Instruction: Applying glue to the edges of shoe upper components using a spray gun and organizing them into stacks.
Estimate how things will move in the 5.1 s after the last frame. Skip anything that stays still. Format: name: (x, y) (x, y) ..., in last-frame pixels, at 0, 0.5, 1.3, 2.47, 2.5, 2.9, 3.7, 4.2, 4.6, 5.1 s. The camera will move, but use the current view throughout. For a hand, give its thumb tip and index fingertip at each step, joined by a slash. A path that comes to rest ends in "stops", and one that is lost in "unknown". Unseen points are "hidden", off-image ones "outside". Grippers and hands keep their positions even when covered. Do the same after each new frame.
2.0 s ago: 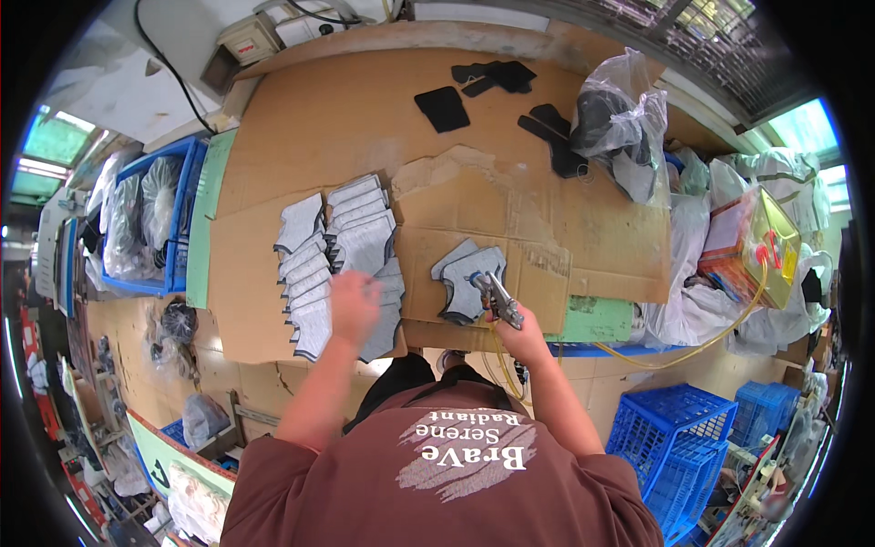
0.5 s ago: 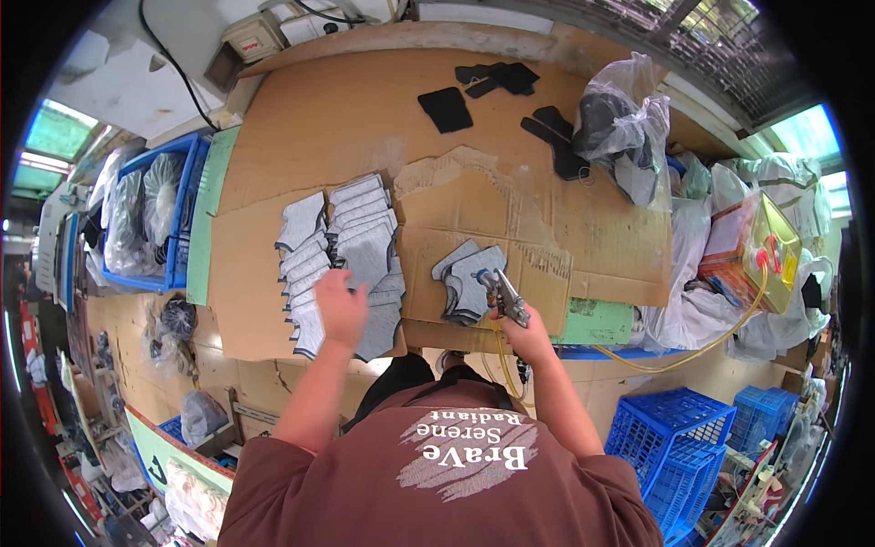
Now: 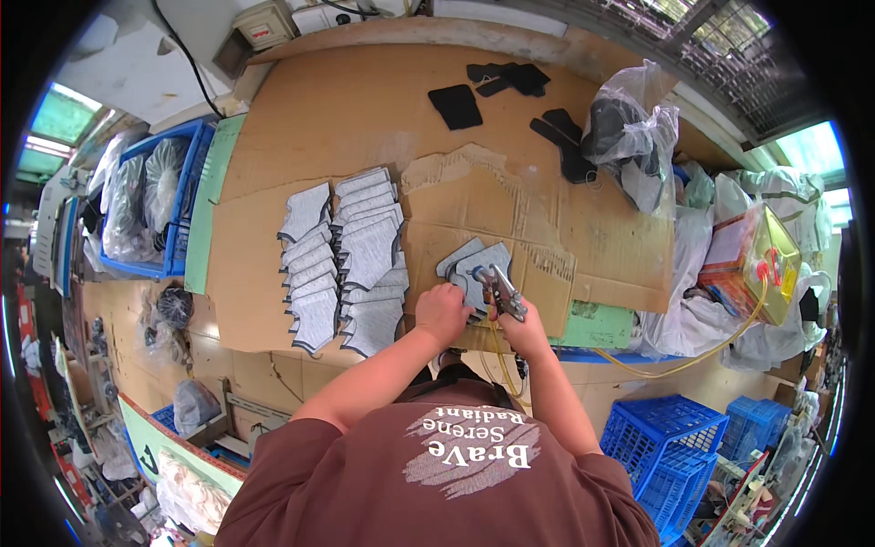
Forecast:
metal spray gun: (505, 291) (523, 288) (533, 289) (493, 299) (494, 299) (526, 287) (507, 296) (500, 290) (526, 288) (526, 291)
grey shoe upper piece: (477, 276) (481, 278) (482, 274) (372, 257) (372, 257) (372, 257) hidden hidden hidden hidden
grey shoe upper piece: hidden hidden hidden (474, 275) (475, 275) (477, 283) (362, 264) stops
left hand: (470, 311)/(458, 305) (468, 310)/(456, 307) (468, 307)/(456, 308) (470, 316)/(457, 305) (469, 316)/(456, 305) (468, 312)/(453, 302) (374, 293)/(364, 290) (467, 311)/(453, 300) (466, 312)/(453, 301) (461, 305)/(449, 301)
right hand: (501, 317)/(492, 302) (515, 312)/(509, 302) (520, 315)/(515, 299) (495, 324)/(487, 314) (495, 324)/(487, 314) (517, 311)/(511, 301) (504, 323)/(496, 316) (499, 315)/(489, 306) (517, 311)/(510, 303) (518, 317)/(511, 301)

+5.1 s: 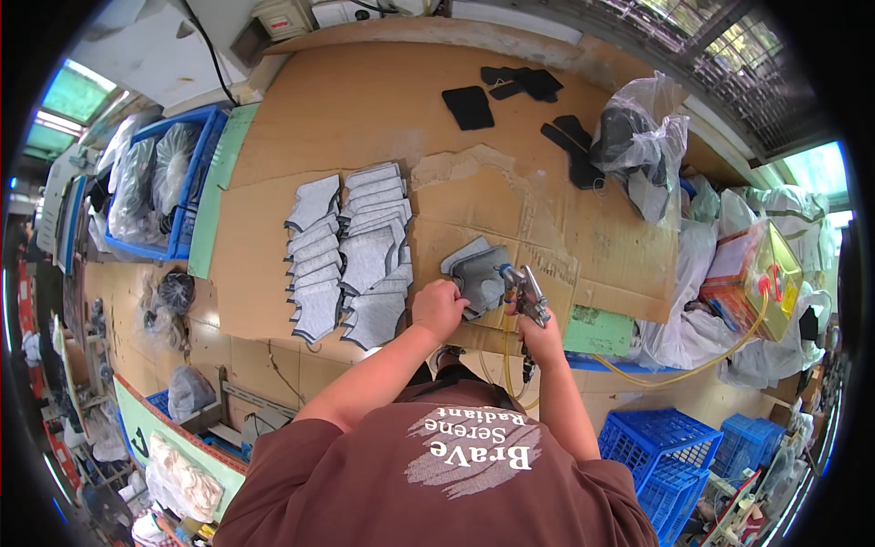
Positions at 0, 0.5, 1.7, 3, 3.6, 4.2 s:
dark grey shoe upper piece: (481, 282) (374, 270) (368, 274) hidden hidden hidden
grey shoe upper piece: hidden (477, 290) (479, 286) (367, 277) (367, 277) hidden
grey shoe upper piece: hidden hidden hidden (479, 281) (418, 281) (373, 291)
left hand: (465, 304)/(453, 300) (361, 288)/(352, 287) (462, 308)/(448, 304) (463, 312)/(452, 308) (392, 311)/(385, 309) (369, 309)/(360, 302)
right hand: (520, 319)/(515, 304) (508, 322)/(501, 310) (528, 327)/(521, 312) (512, 318)/(504, 307) (516, 323)/(510, 309) (507, 325)/(498, 312)

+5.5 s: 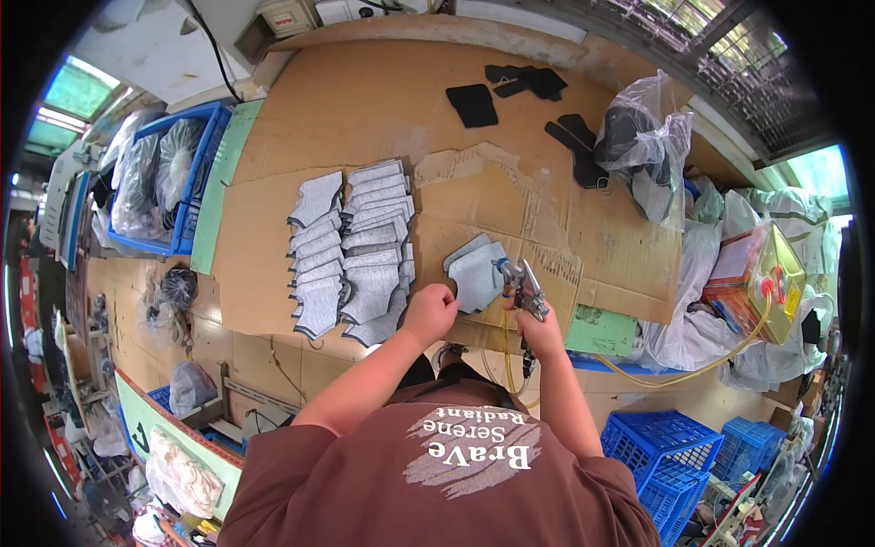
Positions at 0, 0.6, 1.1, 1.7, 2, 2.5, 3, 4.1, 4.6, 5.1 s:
metal spray gun: (529, 290) (514, 293) (504, 294) (521, 290) (527, 292) (527, 296) (538, 299) (514, 292) (511, 287) (534, 284)
grey shoe upper piece: (477, 279) (369, 308) stops
left hand: (455, 306)/(448, 305) (345, 323)/(340, 316) (466, 309)/(452, 304) (468, 305)/(456, 304) unknown
right hand: (520, 314)/(513, 299) (509, 320)/(500, 307) (502, 317)/(493, 307) (513, 317)/(504, 302) (517, 319)/(510, 301) (516, 321)/(512, 302) (525, 324)/(518, 308) (509, 318)/(500, 304) (508, 313)/(498, 300) (523, 307)/(517, 296)

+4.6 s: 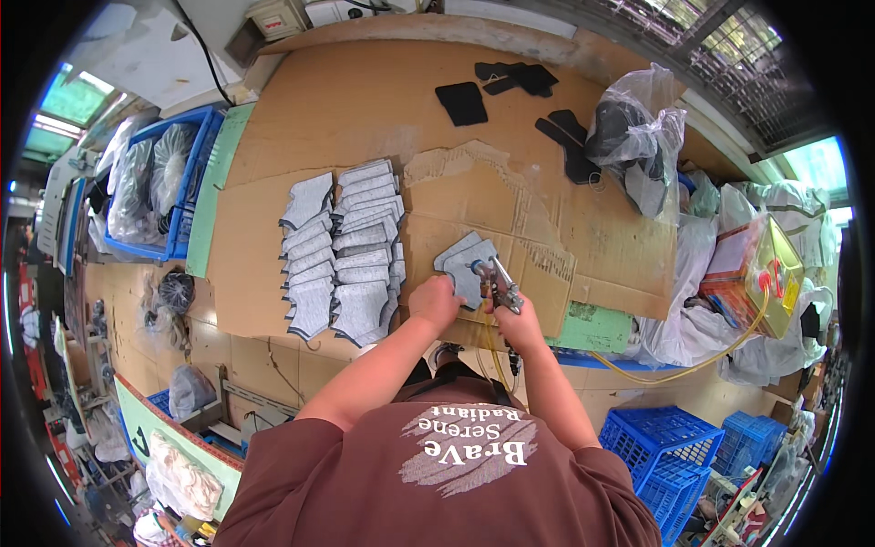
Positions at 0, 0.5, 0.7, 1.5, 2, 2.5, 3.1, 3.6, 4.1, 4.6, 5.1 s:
metal spray gun: (502, 284) (524, 282) (506, 285) (509, 288) (510, 288) (504, 290) (481, 285) (506, 274) (540, 261) (610, 227) (592, 237)
grey shoe upper piece: (469, 272) (471, 273) (468, 272) (467, 273) (310, 232) (309, 203) (309, 203) (309, 203) (309, 203) hidden hidden
grey shoe upper piece: (455, 249) (455, 249) (455, 249) (455, 249) (455, 249) (455, 249) (457, 257) (460, 267) (454, 265) (316, 207) (308, 212)
right hand: (499, 311)/(489, 298) (514, 304)/(508, 293) (503, 310)/(495, 299) (504, 314)/(496, 297) (508, 317)/(497, 297) (500, 320)/(491, 304) (484, 311)/(475, 302) (503, 300)/(495, 289) (534, 288)/(526, 270) (598, 231)/(597, 236) (630, 187)/(654, 177)

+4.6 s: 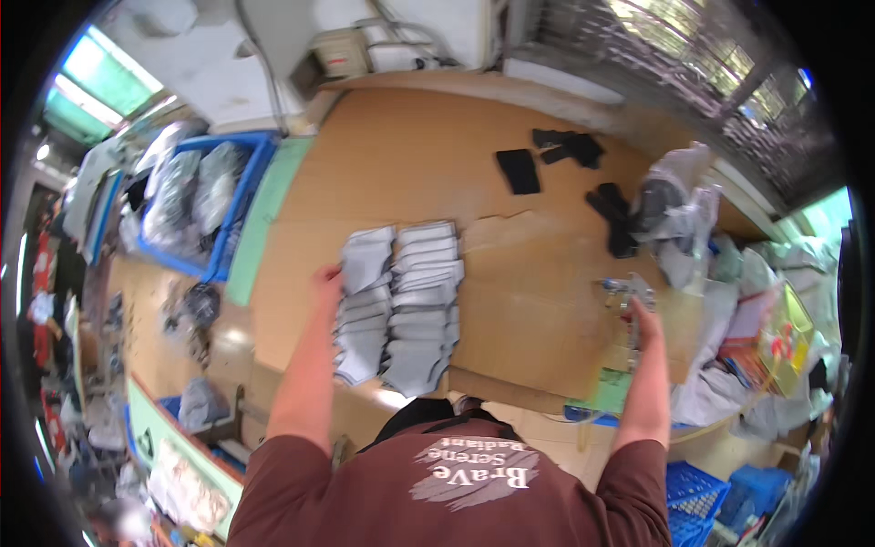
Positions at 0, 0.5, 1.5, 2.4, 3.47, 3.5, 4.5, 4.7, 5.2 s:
clear plastic bag: (677, 212) (677, 212) (683, 201) (658, 198) (650, 222) (651, 223) (661, 200) stops
bundle of grey and black shoe pieces: hidden (669, 243) (669, 243) (656, 225) (659, 250) (659, 249) (611, 346) (603, 363) (528, 374)
thin rubber band: hidden hidden hidden (658, 233) hidden hidden (617, 316) (603, 343) (525, 344)
left hand: (329, 278)/(327, 273) (331, 270)/(327, 267) (649, 427)/(643, 429) (655, 227)/(660, 195) (641, 241)/(662, 235) (641, 241)/(662, 235) (579, 305)/(604, 317) (558, 342)/(559, 354) (505, 349)/(517, 331)
right hand: (623, 295)/(621, 300) (655, 255)/(677, 245) (682, 236)/(692, 214) (642, 253)/(662, 240) (652, 274)/(664, 265) (655, 274)/(664, 265) (642, 339)/(599, 303) (632, 355)/(579, 328) (548, 388)/(556, 335)

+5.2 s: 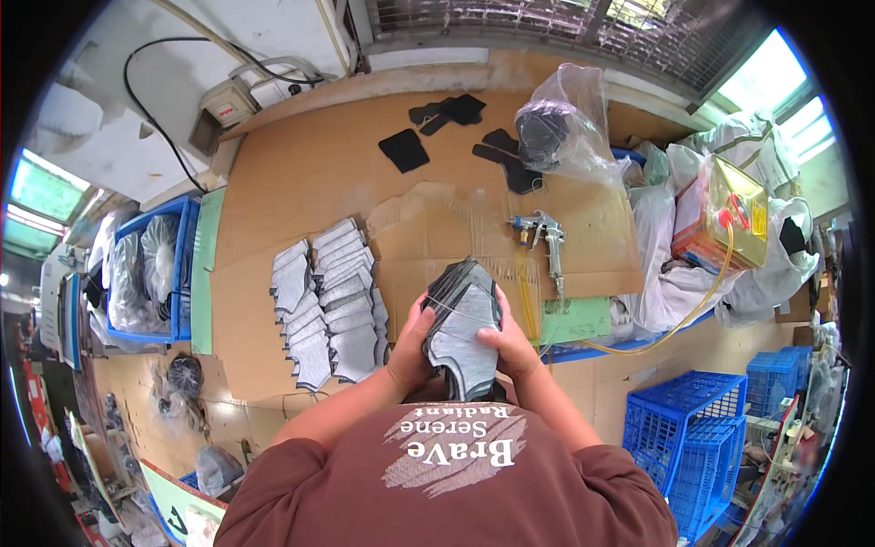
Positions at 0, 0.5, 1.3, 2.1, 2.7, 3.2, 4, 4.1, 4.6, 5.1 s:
bundle of grey and black shoe pieces: (462, 325) (502, 353) (507, 369) (522, 367) (497, 354) (523, 341) (489, 342) (491, 343) (491, 344) (506, 335)
thin rubber band: (453, 299) (474, 352) (481, 322) (497, 352) (445, 293) (446, 288) (448, 280) (443, 290) (436, 306) hidden
left hand: (427, 306)/(443, 290) (458, 362)/(448, 362) (489, 293)/(489, 293) (482, 359)/(479, 366) (424, 272)/(427, 282) (446, 351)/(444, 360) (421, 270)/(425, 275) (419, 279)/(421, 284) (433, 292)/(437, 299) (267, 321)/(265, 326)
right hand: (483, 333)/(487, 284) (510, 364)/(481, 302) (517, 368)/(493, 313) (530, 358)/(508, 316) (510, 380)/(475, 306) (551, 364)/(527, 300) (524, 352)/(482, 299) (524, 352)/(481, 299) (519, 345)/(475, 310) (523, 327)/(497, 299)

